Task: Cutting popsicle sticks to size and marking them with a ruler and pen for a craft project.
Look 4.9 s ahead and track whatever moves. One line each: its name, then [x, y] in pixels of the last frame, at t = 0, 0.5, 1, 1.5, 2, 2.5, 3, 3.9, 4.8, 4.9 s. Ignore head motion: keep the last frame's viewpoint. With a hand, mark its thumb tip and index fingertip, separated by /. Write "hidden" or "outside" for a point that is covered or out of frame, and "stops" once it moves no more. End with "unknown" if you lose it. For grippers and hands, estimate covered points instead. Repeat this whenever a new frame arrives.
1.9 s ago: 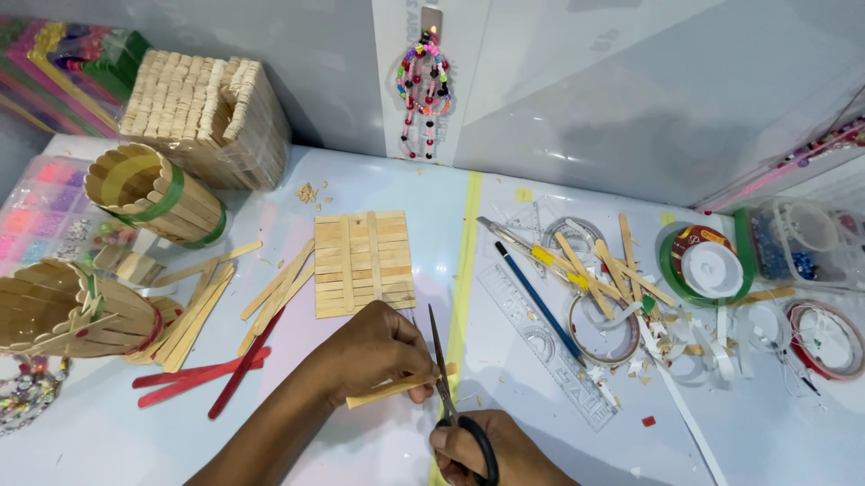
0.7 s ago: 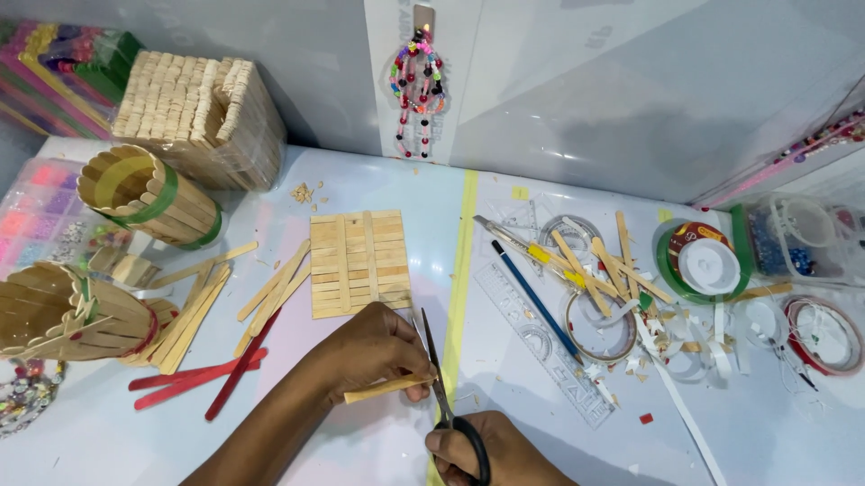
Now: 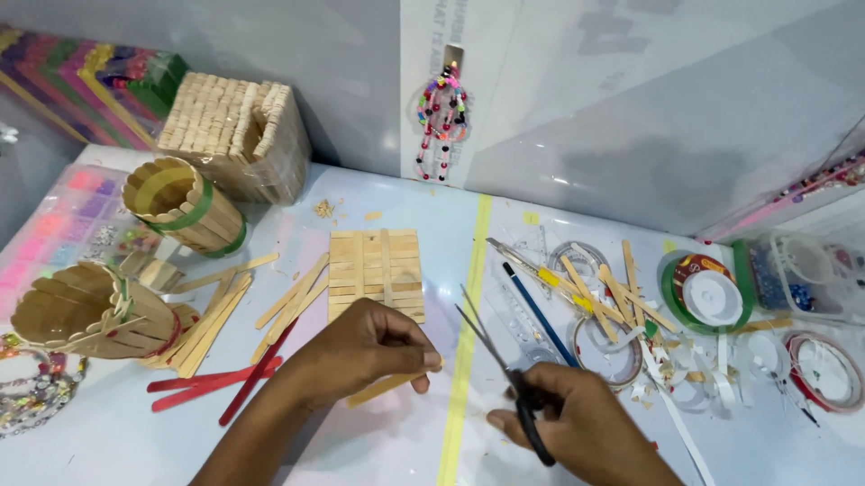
black-handled scissors: [514, 382] [485, 310] [452, 278] [497, 351] stops
plain wooden popsicle stick: [384, 385] hidden hidden hidden hidden hidden hidden [411, 289] [428, 293] [426, 293]
left hand: [436, 360]/[439, 370] [372, 281]/[375, 290] [356, 266]/[367, 278] [359, 261]/[366, 267] [354, 255]/[363, 260] [305, 230]/[316, 241] [365, 261]/[372, 271] [413, 298]/[423, 308] [414, 300]/[414, 301] [414, 303]/[414, 302]
right hand: [490, 422]/[503, 408] [508, 377]/[536, 339] [507, 364]/[510, 351] [364, 186]/[388, 186] [372, 186]/[366, 185] [391, 213]/[387, 219] [434, 290]/[433, 294] [429, 284]/[422, 283] [442, 293]/[429, 277] [442, 294]/[435, 285]

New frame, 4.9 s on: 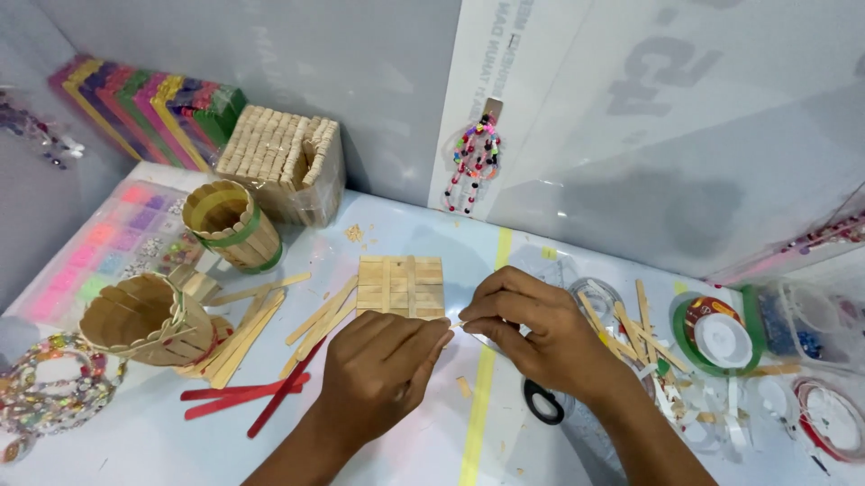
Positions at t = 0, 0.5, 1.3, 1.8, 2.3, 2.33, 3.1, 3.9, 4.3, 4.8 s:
black-handled scissors: [535, 387] [535, 387] [535, 387] [535, 387] [535, 387] [535, 387] [535, 387] [527, 369] [535, 376] [498, 343]
plain wooden popsicle stick: [454, 323] [481, 332] [477, 332] [477, 329] [471, 347] [470, 345] [434, 332] [448, 330] [479, 373] [475, 383]
left hand: [443, 331]/[443, 331] [448, 341]/[444, 339] [445, 332]/[449, 349] [417, 309]/[426, 309] [462, 354]/[463, 350] [459, 352]/[460, 347] [443, 333]/[445, 320] [444, 336]/[445, 341] [472, 379]/[472, 380] [464, 386]/[468, 386]
right hand: [469, 324]/[463, 316] [533, 325]/[524, 323] [530, 323]/[513, 326] [514, 320]/[505, 322] [483, 346]/[475, 340] [484, 343]/[476, 335] [469, 400]/[473, 397] [548, 403]/[526, 371] [522, 394]/[521, 358] [491, 384]/[487, 370]

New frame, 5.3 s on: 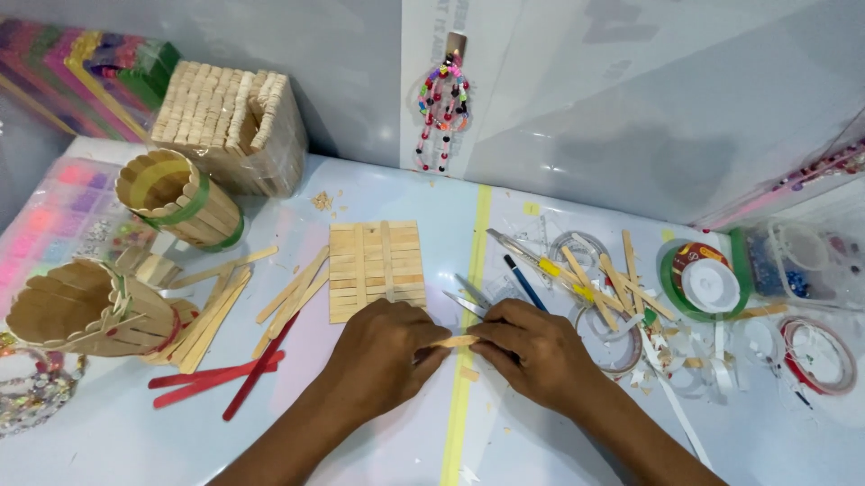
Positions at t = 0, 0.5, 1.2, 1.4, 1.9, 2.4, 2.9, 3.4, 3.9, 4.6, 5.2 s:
plain wooden popsicle stick: [456, 342] [458, 340] [459, 341] [460, 346] [455, 334] [464, 333] [459, 332] [455, 336] [414, 350] [408, 371] [405, 361]
left hand: [446, 350]/[448, 345] [450, 347]/[452, 338] [450, 349]/[454, 341] [449, 358]/[455, 343] [451, 348]/[450, 324] [445, 333]/[449, 332] [455, 351]/[456, 322] [439, 350]/[445, 328] [378, 370]/[362, 368] [378, 353]/[396, 339] [387, 348]/[418, 336]
right hand: [475, 343]/[471, 329] [474, 345]/[470, 329] [478, 348]/[471, 328] [478, 353]/[470, 339] [479, 344]/[478, 324] [477, 339]/[477, 313] [482, 339]/[480, 319] [473, 341]/[468, 324] [445, 352]/[436, 334] [441, 373]/[439, 361] [429, 368]/[422, 356]

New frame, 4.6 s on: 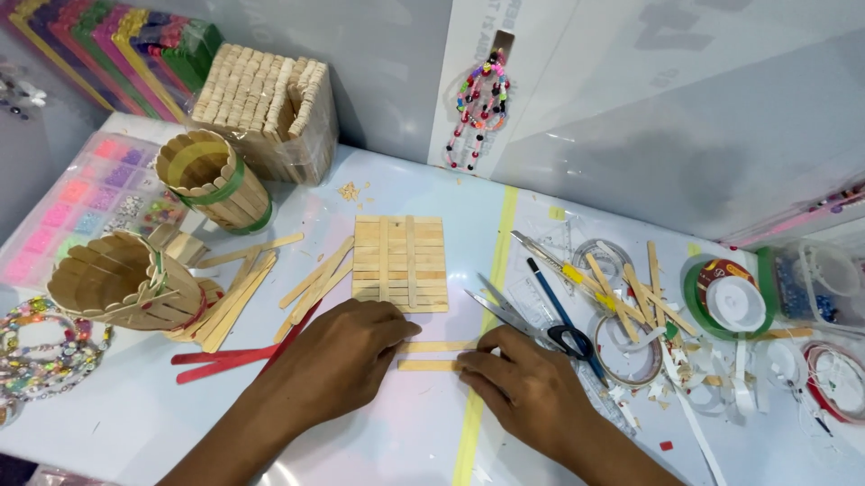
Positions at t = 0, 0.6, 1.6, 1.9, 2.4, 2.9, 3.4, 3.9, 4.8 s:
plain wooden popsicle stick: [430, 366] [426, 356] [435, 357] [435, 357] [438, 356] [443, 359] [457, 359] [432, 364] [430, 382]
plain wooden popsicle stick: [435, 347] [431, 347] [435, 346] [435, 346] [438, 346] [443, 348] [460, 350] [434, 354] [443, 361]
left hand: [401, 346]/[418, 333] [409, 342]/[439, 333] [392, 344]/[408, 316] [384, 349]/[400, 316] [388, 363]/[407, 325] [400, 359]/[420, 323] [439, 358]/[452, 351] [415, 377]/[422, 351] [415, 396]/[426, 364]
right hand: [463, 371]/[462, 358] [450, 365]/[444, 352] [472, 370]/[468, 349] [471, 368]/[470, 343] [473, 371]/[473, 338] [491, 376]/[488, 353] [504, 372]/[502, 360] [461, 366]/[455, 352] [452, 378]/[450, 368]

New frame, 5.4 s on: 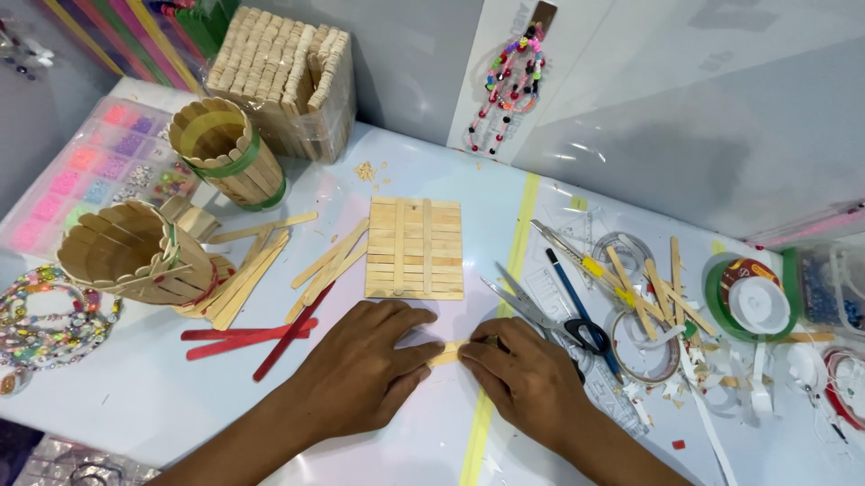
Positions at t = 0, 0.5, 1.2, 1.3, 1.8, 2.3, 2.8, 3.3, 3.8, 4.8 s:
black-handled scissors: [549, 323] [549, 323] [549, 323] [549, 323] [549, 323] [549, 323] [549, 323] [549, 323] [537, 310] [643, 314]
plain wooden popsicle stick: [445, 358] [455, 355] [448, 354] [446, 355] [447, 355] [448, 355] [448, 355] [468, 350] [480, 354] [482, 355]
plain wooden popsicle stick: [450, 347] [457, 345] [448, 344] [447, 344] [447, 344] [448, 344] [448, 344] [468, 343] [480, 346] [481, 345]
left hand: [427, 369]/[439, 348] [436, 358]/[448, 343] [405, 362]/[427, 322] [405, 365]/[430, 326] [405, 360]/[432, 326] [405, 361]/[427, 324] [416, 363]/[432, 326] [465, 398]/[466, 352] [468, 394]/[466, 358] [468, 390]/[464, 357]
right hand: [466, 356]/[465, 347] [472, 360]/[474, 349] [476, 358]/[475, 350] [475, 358]/[472, 349] [477, 358]/[475, 349] [478, 358]/[474, 349] [477, 358]/[474, 349] [477, 357]/[476, 351] [527, 328]/[525, 308] [636, 323]/[652, 323]

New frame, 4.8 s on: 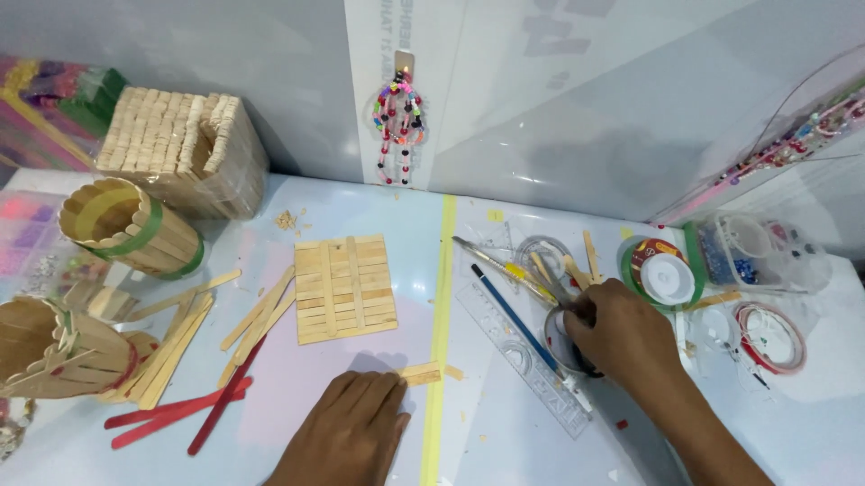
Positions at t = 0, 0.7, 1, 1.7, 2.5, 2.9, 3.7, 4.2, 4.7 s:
clear plastic ruler: [523, 360] [511, 362] [483, 390] [425, 417] stops
left hand: [412, 416]/[404, 383] [408, 415]/[405, 386] [406, 414]/[406, 387] [401, 414]/[401, 389] [398, 405]/[403, 382] [399, 404]/[403, 383] [396, 386]/[391, 380] stops
right hand: [565, 317]/[581, 314] [525, 384]/[549, 375] [499, 410]/[505, 388] [448, 447]/[440, 375] [437, 459]/[445, 400] [414, 481]/[430, 410] [415, 473]/[431, 411] [422, 463]/[426, 401] [454, 371]/[447, 356]

